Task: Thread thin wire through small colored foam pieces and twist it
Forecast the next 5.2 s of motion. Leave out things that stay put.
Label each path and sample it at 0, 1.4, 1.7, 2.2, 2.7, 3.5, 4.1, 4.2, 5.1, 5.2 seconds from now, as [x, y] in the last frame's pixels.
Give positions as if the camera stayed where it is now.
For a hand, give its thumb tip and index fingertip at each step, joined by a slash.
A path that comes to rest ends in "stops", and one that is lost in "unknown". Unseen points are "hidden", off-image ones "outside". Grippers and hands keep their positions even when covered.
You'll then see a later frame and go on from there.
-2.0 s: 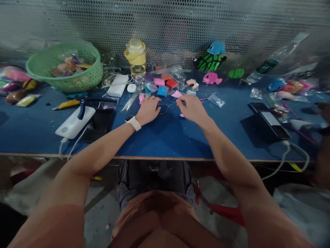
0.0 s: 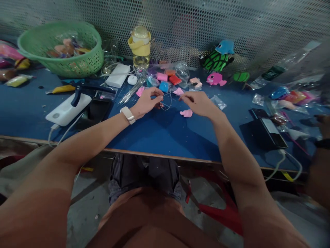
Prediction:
thin silver wire: [167, 101] [167, 99] [169, 100] [169, 104] [173, 100] [173, 95] [174, 95] stops
left hand: [162, 96]/[163, 95] [161, 95]/[164, 93] [164, 95]/[167, 94] [168, 99]/[169, 97] [171, 102]/[172, 90] [170, 88]/[167, 85] [168, 86]/[169, 85] [168, 87]/[169, 85] [172, 90]/[171, 88] [170, 89]/[170, 87]
right hand: [181, 96]/[179, 103] [177, 96]/[171, 99] [175, 95]/[170, 101] [171, 99]/[172, 104] [175, 93]/[177, 99] [178, 91]/[175, 92] [183, 88]/[179, 92] [183, 89]/[180, 92] [182, 86]/[183, 92] [183, 86]/[183, 92]

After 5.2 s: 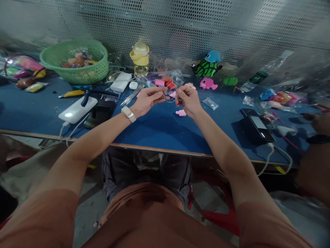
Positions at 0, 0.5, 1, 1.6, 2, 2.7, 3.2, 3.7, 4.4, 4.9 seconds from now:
left hand: [166, 90]/[166, 90] [165, 88]/[165, 88] [164, 94]/[166, 93] [164, 89]/[163, 90] [160, 90]/[160, 92] [165, 90]/[163, 94] [165, 91]/[164, 96] [165, 93]/[165, 93] [166, 93]/[163, 99] [165, 101]/[164, 103]
right hand: [176, 87]/[177, 93] [179, 89]/[175, 90] [176, 93]/[174, 96] [172, 92]/[170, 95] [172, 88]/[170, 92] [171, 89]/[169, 94] [170, 90]/[170, 94] [169, 91]/[169, 95] [169, 93]/[169, 95] [170, 94]/[169, 96]

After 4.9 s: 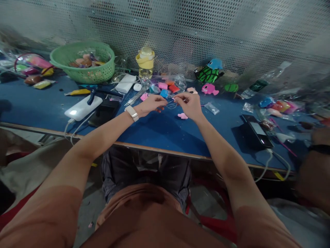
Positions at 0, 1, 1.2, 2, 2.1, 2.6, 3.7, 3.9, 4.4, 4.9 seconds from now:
left hand: [168, 104]/[167, 106] [169, 101]/[169, 102] [161, 98]/[161, 99] [164, 97]/[162, 100] [164, 97]/[162, 100] [162, 100]/[165, 101] [168, 102]/[167, 104] [169, 102]/[168, 104] [168, 104]/[165, 104] [168, 107]/[170, 108]

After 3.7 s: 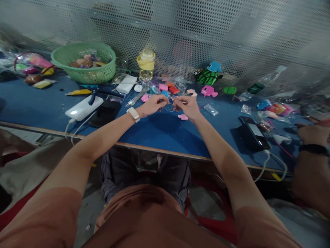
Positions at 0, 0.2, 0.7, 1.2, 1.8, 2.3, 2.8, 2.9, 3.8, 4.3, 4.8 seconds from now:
left hand: [168, 103]/[168, 105] [170, 103]/[168, 105] [168, 105]/[165, 105] [168, 108]/[170, 109] [176, 103]/[172, 107] [167, 100]/[168, 102] [165, 100]/[166, 102] [165, 100]/[166, 103] [170, 100]/[168, 99] [171, 97]/[167, 102] [169, 107]/[164, 107]
right hand: [172, 100]/[173, 102] [174, 99]/[173, 101] [170, 100]/[171, 102] [174, 100]/[175, 102] [175, 100]/[175, 103] [175, 94]/[174, 98] [170, 98]/[170, 102] [170, 99]/[169, 102] [174, 94]/[175, 98] [172, 96]/[174, 100] [169, 100]/[171, 103]

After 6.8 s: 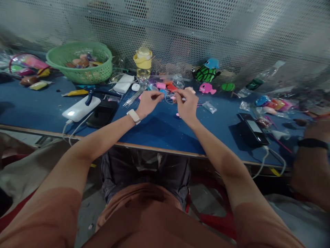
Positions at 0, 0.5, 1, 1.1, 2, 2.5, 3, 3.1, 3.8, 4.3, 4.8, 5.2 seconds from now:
left hand: [166, 95]/[164, 99] [167, 94]/[163, 99] [168, 92]/[163, 97] [168, 92]/[163, 98] [164, 100]/[165, 104] [165, 103]/[167, 105] [169, 107]/[168, 109] [169, 105]/[168, 107] [163, 97]/[163, 101] [162, 98]/[162, 101] [167, 99]/[164, 101] [169, 97]/[163, 101]
right hand: [173, 90]/[171, 94] [170, 92]/[169, 96] [170, 92]/[171, 96] [170, 93]/[170, 97] [171, 93]/[168, 98] [171, 95]/[172, 99] [172, 100]/[171, 102] [172, 99]/[171, 101] [171, 94]/[167, 96] [170, 93]/[168, 98] [173, 96]/[173, 99] [172, 94]/[171, 98]

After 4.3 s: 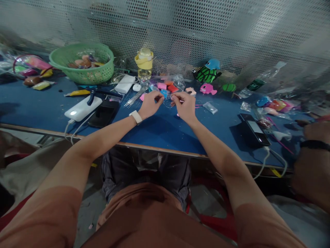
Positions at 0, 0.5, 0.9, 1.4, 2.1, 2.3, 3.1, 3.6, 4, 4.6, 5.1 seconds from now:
thin silver wire: [168, 101] [169, 102] [169, 101] [166, 103] [170, 105] stops
left hand: [163, 98]/[163, 102] [168, 99]/[165, 101] [170, 97]/[164, 101] [163, 102]/[163, 106] [162, 104]/[165, 107] [165, 106]/[167, 108] [168, 104]/[168, 107] [168, 105]/[168, 109] [168, 104]/[169, 108] [172, 103]/[170, 107] [175, 105]/[167, 110]
right hand: [171, 94]/[169, 98] [174, 96]/[173, 99] [173, 95]/[172, 98] [169, 99]/[165, 101] [171, 98]/[169, 101] [172, 100]/[174, 103] [172, 106]/[172, 107] [168, 100]/[174, 102] [169, 99]/[174, 101] [172, 97]/[175, 101] [168, 99]/[172, 101]

